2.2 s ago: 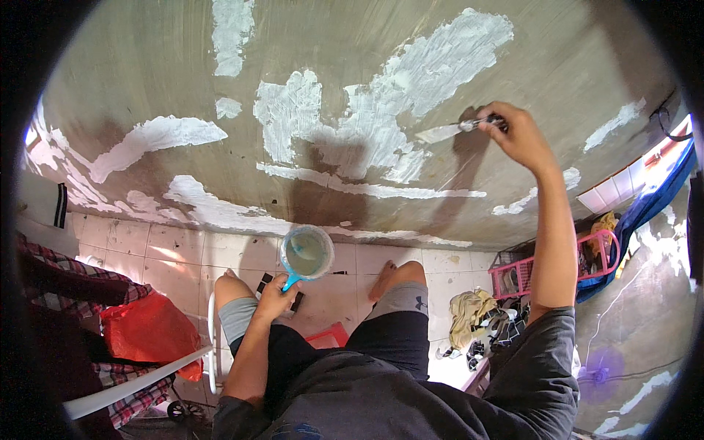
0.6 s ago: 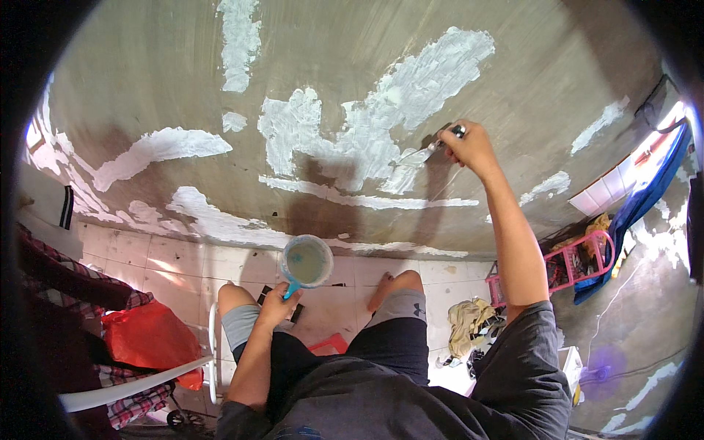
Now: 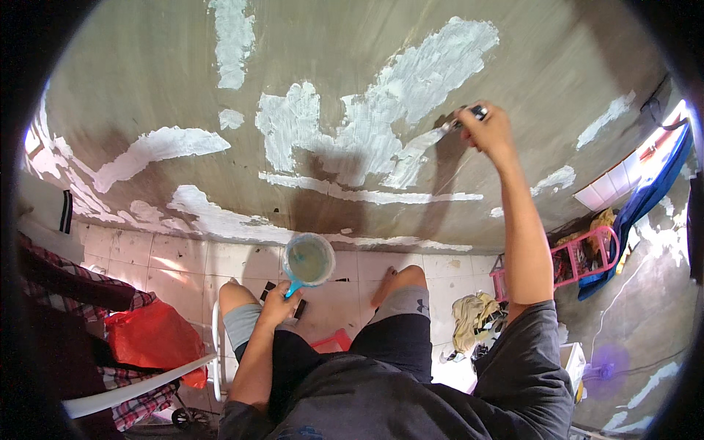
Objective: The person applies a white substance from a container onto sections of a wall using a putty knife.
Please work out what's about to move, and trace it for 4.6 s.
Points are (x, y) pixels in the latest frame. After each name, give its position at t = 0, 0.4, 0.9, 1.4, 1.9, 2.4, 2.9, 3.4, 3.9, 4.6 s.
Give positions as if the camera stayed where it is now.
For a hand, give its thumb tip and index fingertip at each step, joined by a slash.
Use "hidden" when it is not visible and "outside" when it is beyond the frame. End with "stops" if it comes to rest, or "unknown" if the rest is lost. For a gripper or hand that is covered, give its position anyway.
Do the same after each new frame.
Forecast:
blue plastic scoop of white putty: (309, 261) (309, 260) (308, 262) (307, 263) (309, 265) (305, 264) (294, 257) stops
putty knife with black handle: (449, 126) (440, 142) (444, 145) (415, 179) (416, 189) (420, 190) (430, 205) (426, 190) (422, 192) (434, 177)
right hand: (458, 113)/(464, 122) (448, 131)/(453, 139) (447, 140)/(452, 143) (419, 175)/(425, 175) (421, 184)/(426, 184) (422, 184)/(427, 186) (446, 203)/(444, 201) (445, 192)/(443, 185) (442, 193)/(441, 185) (450, 182)/(449, 174)

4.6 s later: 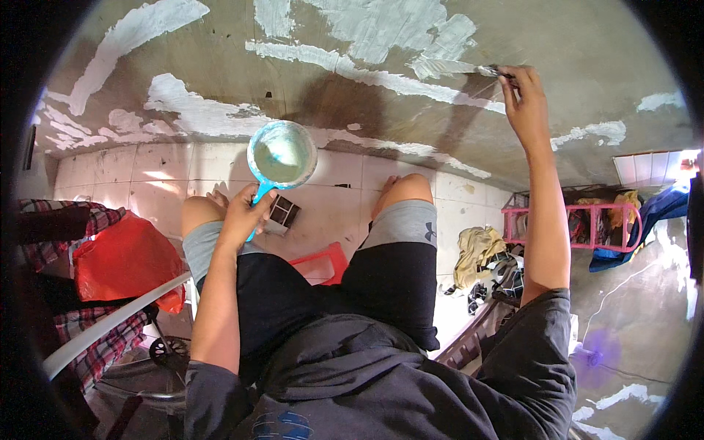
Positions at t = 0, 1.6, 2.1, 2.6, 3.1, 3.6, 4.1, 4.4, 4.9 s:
blue plastic scoop of white putty: (282, 155) (284, 153) (284, 171) (301, 175) (333, 171) (308, 176) (314, 175) (340, 157) (318, 149)
putty knife with black handle: (480, 69) (461, 73) (396, 134) (374, 171) (401, 170) (353, 187) (370, 185) (402, 173) (388, 132)
left hand: (274, 192)/(268, 200) (277, 190)/(268, 200) (273, 205)/(263, 217) (285, 204)/(279, 218) (317, 193)/(320, 210) (319, 203)/(326, 204) (327, 206)/(330, 215) (255, 125)/(293, 145) unknown
right hand: (500, 80)/(500, 70) (485, 85)/(485, 76) (418, 160)/(411, 158) (388, 192)/(377, 187) (378, 185)/(382, 195) (338, 214)/(345, 212) (346, 217)/(354, 212) (369, 202)/(382, 202) (360, 188)/(370, 186)

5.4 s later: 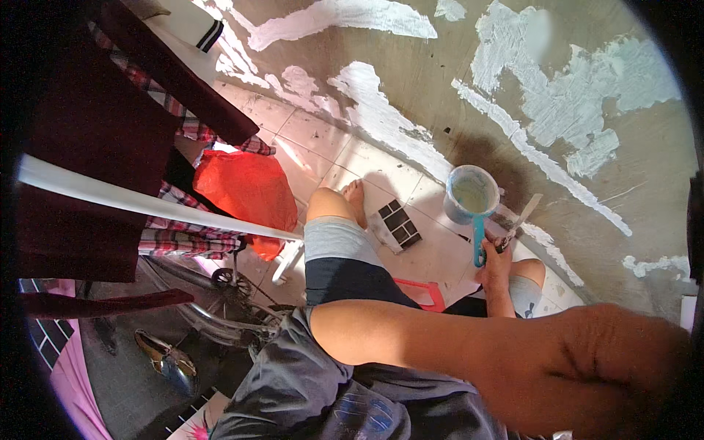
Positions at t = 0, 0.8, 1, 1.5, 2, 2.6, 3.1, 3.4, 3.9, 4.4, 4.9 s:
blue plastic scoop of white putty: (471, 195) (419, 181) (392, 162) (360, 133) (366, 134) (369, 134) (373, 134) stops
putty knife with black handle: (516, 227) (470, 201) (481, 175) (504, 132) (508, 140) (497, 132) (494, 134) (508, 141) (497, 147) (483, 144) (462, 133)
left hand: (611, 416)/(610, 439) (427, 200)/(437, 210) (404, 179)/(413, 188) (370, 150)/(382, 160) (375, 149)/(386, 159) (377, 150)/(390, 162) (380, 151)/(392, 163) stops
right hand: (483, 240)/(492, 241) (448, 221)/(456, 229) (478, 187)/(481, 200) (513, 144)/(524, 144) (512, 147)/(524, 152) (510, 147)/(511, 135) (509, 145)/(511, 136) (515, 152)/(518, 145) (506, 156)/(509, 149) (497, 157)/(497, 146) (476, 148)/(472, 133)

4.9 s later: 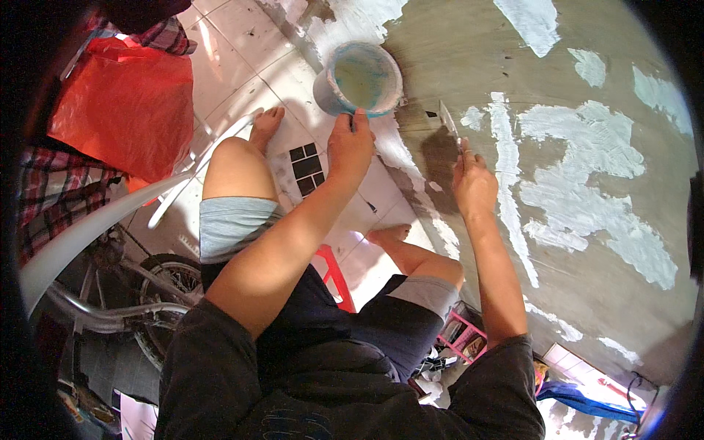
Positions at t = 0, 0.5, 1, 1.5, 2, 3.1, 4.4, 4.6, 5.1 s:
right hand: (462, 160)/(466, 141) (459, 156)/(462, 136) (462, 158)/(466, 140) (462, 160)/(466, 141) (461, 163)/(463, 139) (449, 171)/(460, 138) (452, 162)/(458, 139) stops

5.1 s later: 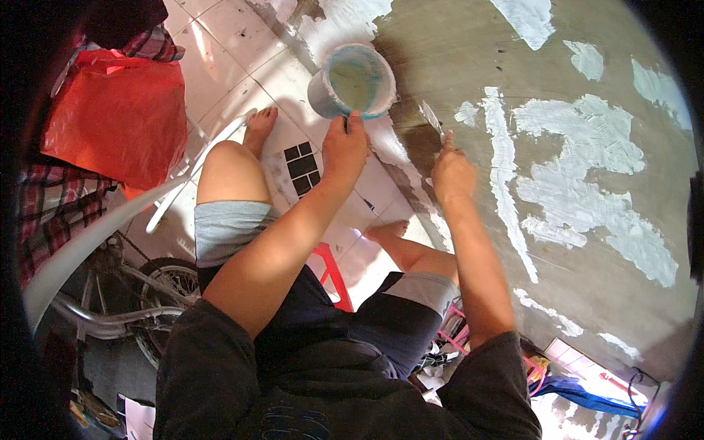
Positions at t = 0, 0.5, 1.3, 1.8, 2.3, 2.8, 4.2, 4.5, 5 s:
putty knife with black handle: (439, 130) (443, 133) (439, 129) (436, 127) (442, 132) (428, 128) (449, 133) (444, 147) (454, 176)
right hand: (445, 156)/(450, 135) (446, 156)/(451, 136) (446, 159)/(450, 131) (444, 158)/(449, 133) (446, 161)/(450, 135) (437, 158)/(440, 134) (458, 148)/(464, 148) (452, 163)/(458, 164) (458, 195)/(458, 197)

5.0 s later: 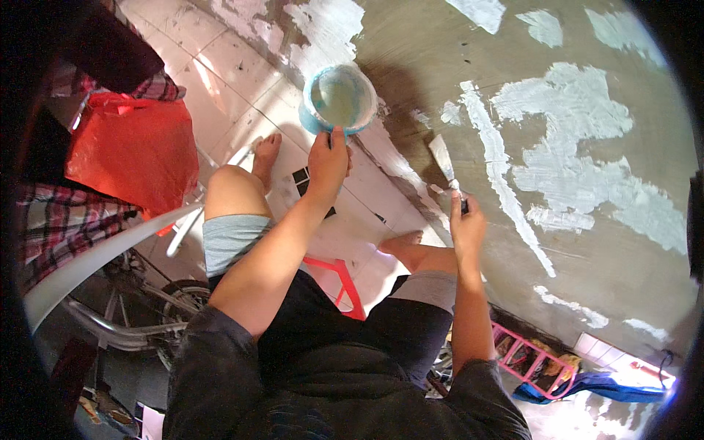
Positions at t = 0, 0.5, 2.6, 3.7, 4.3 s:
blue plastic scoop of white putty: (339, 101) (382, 168) (337, 117) (231, 116) (249, 101)
putty knife with black handle: (451, 177) (417, 217) (434, 206) (438, 156) (444, 157)
left hand: (340, 128)/(345, 144) (357, 190)/(342, 201) (328, 162)/(320, 168) (236, 161)/(234, 171) (250, 143)/(248, 154)
right hand: (456, 195)/(458, 198) (420, 240)/(428, 228) (436, 226)/(431, 229) (446, 168)/(439, 175) (448, 167)/(440, 171)

